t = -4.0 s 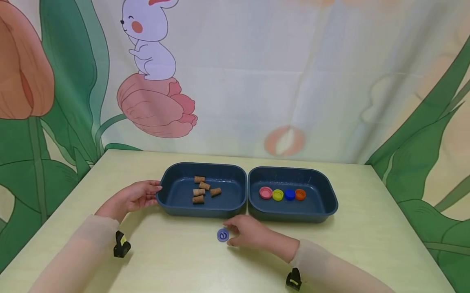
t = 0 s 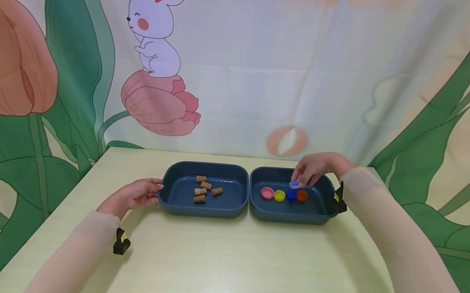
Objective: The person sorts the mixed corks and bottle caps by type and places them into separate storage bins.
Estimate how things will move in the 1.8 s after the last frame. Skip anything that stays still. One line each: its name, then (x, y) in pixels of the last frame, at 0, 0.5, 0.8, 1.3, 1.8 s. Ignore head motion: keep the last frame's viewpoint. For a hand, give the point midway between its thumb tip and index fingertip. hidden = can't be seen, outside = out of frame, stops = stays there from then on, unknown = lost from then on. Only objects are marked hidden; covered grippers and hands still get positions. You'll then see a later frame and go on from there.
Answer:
light blue bottle cap: (295, 185) (289, 197) (289, 202) stops
right hand: (283, 180) (278, 190) (278, 195) stops

